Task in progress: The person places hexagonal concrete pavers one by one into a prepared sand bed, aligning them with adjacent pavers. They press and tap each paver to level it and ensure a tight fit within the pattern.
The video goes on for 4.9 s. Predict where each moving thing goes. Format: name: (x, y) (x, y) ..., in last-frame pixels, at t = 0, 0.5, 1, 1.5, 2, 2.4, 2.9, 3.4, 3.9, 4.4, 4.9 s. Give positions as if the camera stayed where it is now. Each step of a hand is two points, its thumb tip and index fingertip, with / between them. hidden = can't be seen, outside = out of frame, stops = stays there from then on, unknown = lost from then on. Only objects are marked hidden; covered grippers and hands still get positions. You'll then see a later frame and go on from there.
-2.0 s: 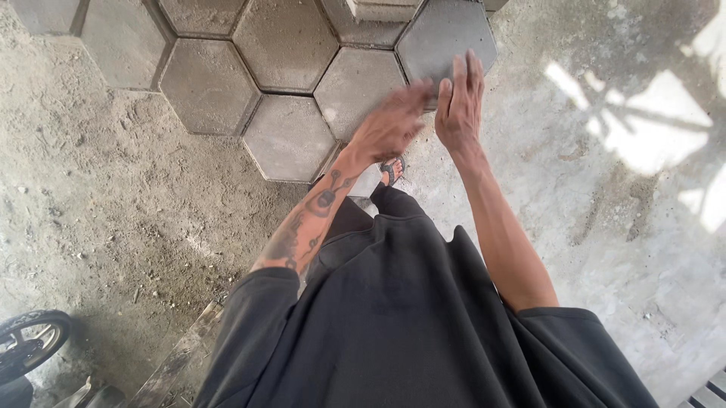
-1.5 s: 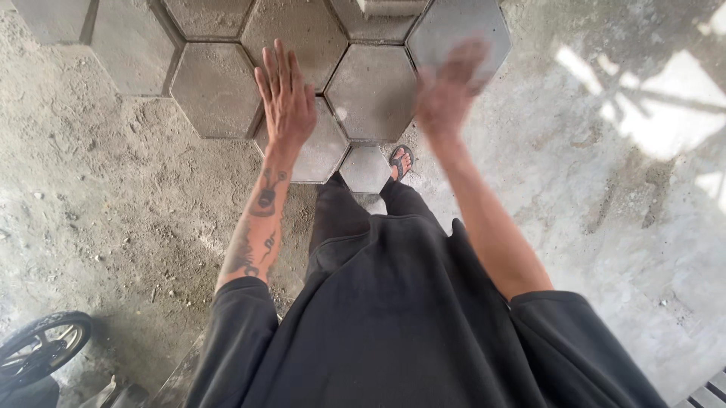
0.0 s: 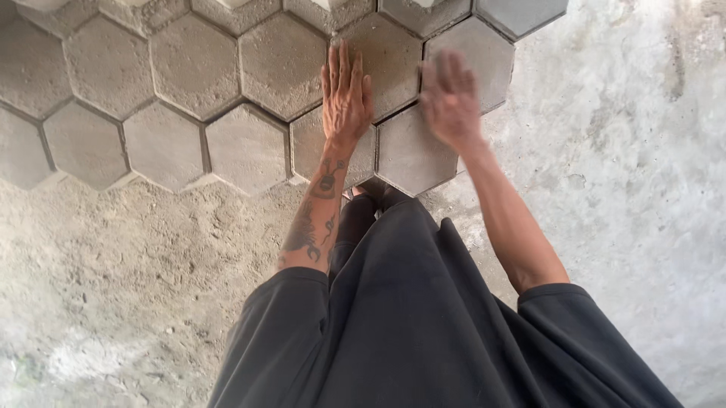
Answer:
left hand: (368, 78)/(358, 50) (326, 107)/(314, 78) (336, 123)/(325, 91) (344, 143)/(350, 117) (292, 158)/(287, 123) (292, 154)/(282, 118) (321, 111)/(296, 71) (305, 104)/(292, 75) stops
right hand: (424, 91)/(437, 56) (366, 145)/(377, 116) (411, 137)/(430, 121) (386, 149)/(410, 129) (384, 143)/(422, 132) (388, 140)/(425, 130) (372, 152)/(404, 132) (315, 116)/(322, 81) (318, 62)/(330, 30) (362, 69)/(398, 45) (357, 138)/(380, 111)

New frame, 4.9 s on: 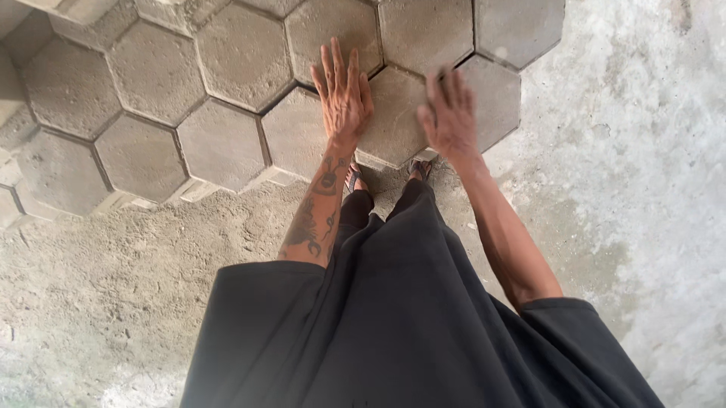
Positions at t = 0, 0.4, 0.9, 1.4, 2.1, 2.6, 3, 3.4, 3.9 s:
left hand: (364, 79)/(354, 50) (334, 110)/(321, 83) (315, 140)/(307, 126) (372, 204)/(347, 166) (355, 188)/(334, 155) (174, 218)/(137, 215) (143, 200)/(122, 182) (103, 225)/(78, 201) (120, 258)/(116, 241)
right hand: (421, 108)/(443, 74) (384, 130)/(397, 100) (395, 155)/(407, 126) (411, 197)/(419, 169) (390, 223)/(397, 197) (229, 177)/(233, 146) (146, 148)/(145, 105) (138, 198)/(98, 176) (133, 182)/(108, 153)

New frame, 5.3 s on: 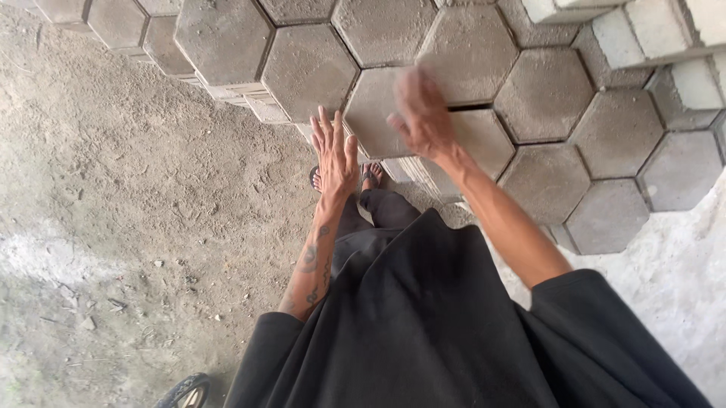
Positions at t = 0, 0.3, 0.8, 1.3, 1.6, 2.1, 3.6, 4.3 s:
left hand: (350, 139)/(336, 111) (352, 137)/(336, 108) (391, 131)/(378, 98) (429, 111)/(422, 73) (368, 89)/(354, 55) (330, 43)/outside (276, 20)/outside (284, 6)/outside
right hand: (399, 106)/(422, 68) (420, 89)/(449, 63) (410, 112)/(428, 78) (455, 105)/(502, 93) (422, 75)/(471, 46) (395, 15)/outside outside outside

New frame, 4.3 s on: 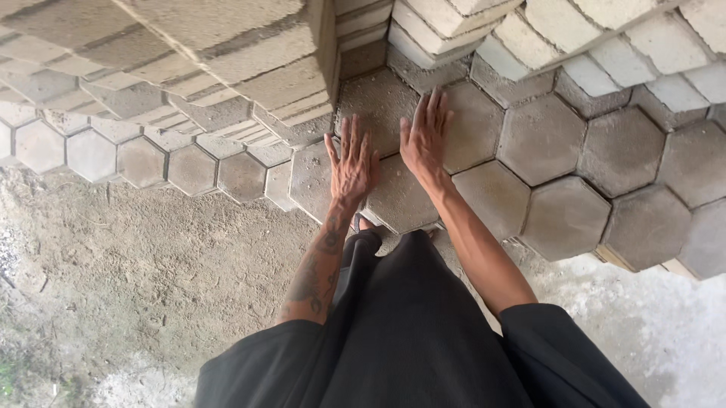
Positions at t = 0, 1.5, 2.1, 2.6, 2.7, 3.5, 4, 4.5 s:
left hand: (376, 150)/(369, 125) (273, 231)/(294, 210) (265, 228)/(293, 206) (248, 226)/(282, 207) (246, 230)/(278, 210) (278, 201)/(279, 193) (285, 217)/(292, 208) (280, 234)/(295, 224)
right hand: (399, 120)/(411, 94) (301, 194)/(294, 168) (359, 197)/(372, 167) (335, 227)/(323, 198) (334, 208)/(326, 180) (332, 173)/(323, 153) (317, 142)/(330, 109) (295, 173)/(299, 143)

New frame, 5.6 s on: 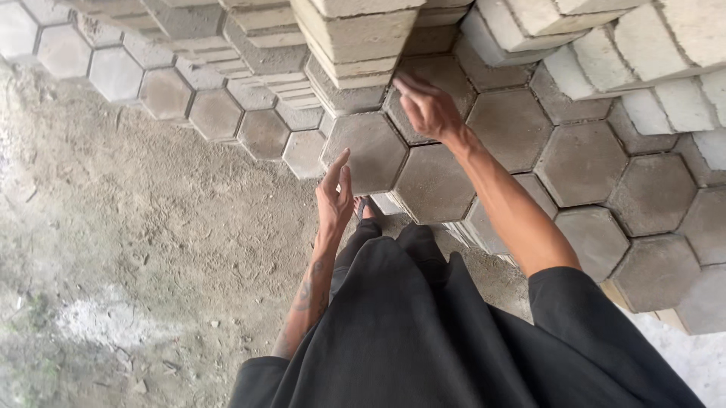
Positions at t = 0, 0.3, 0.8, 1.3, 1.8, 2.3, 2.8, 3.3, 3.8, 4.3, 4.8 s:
left hand: (347, 169)/(350, 152) (344, 173)/(349, 157) (362, 178)/(366, 161) (416, 183)/(423, 172) (507, 191)/(513, 160) (546, 252)/(552, 217) (554, 301)/(589, 284) (576, 218)/(590, 190) (600, 182)/(592, 154) (657, 248)/(674, 224) (687, 224)/(688, 188)
right hand: (404, 95)/(399, 74) (384, 123)/(384, 103) (420, 150)/(432, 125) (447, 189)/(467, 159) (542, 230)/(571, 222) (634, 300)/(619, 273) (664, 336)/(639, 303) (632, 284)/(648, 270) (657, 305)/(664, 294) (715, 313)/(702, 295) outside

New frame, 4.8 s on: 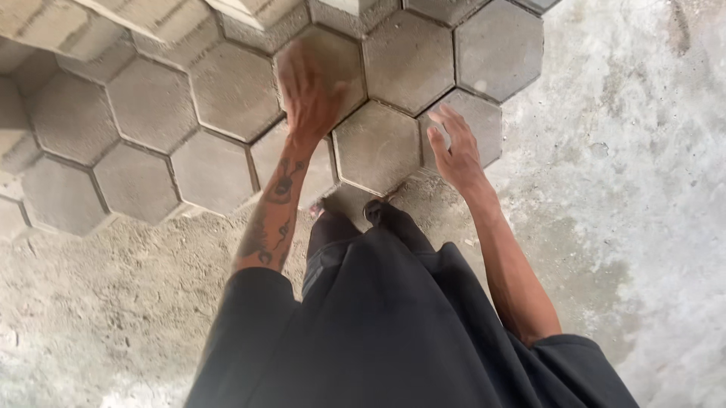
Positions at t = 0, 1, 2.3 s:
left hand: (344, 83)/(309, 51) (349, 35)/(357, 43) (350, 41)/(351, 38)
right hand: (432, 128)/(427, 114) (433, 117)/(429, 110) (401, 129)/(405, 114)

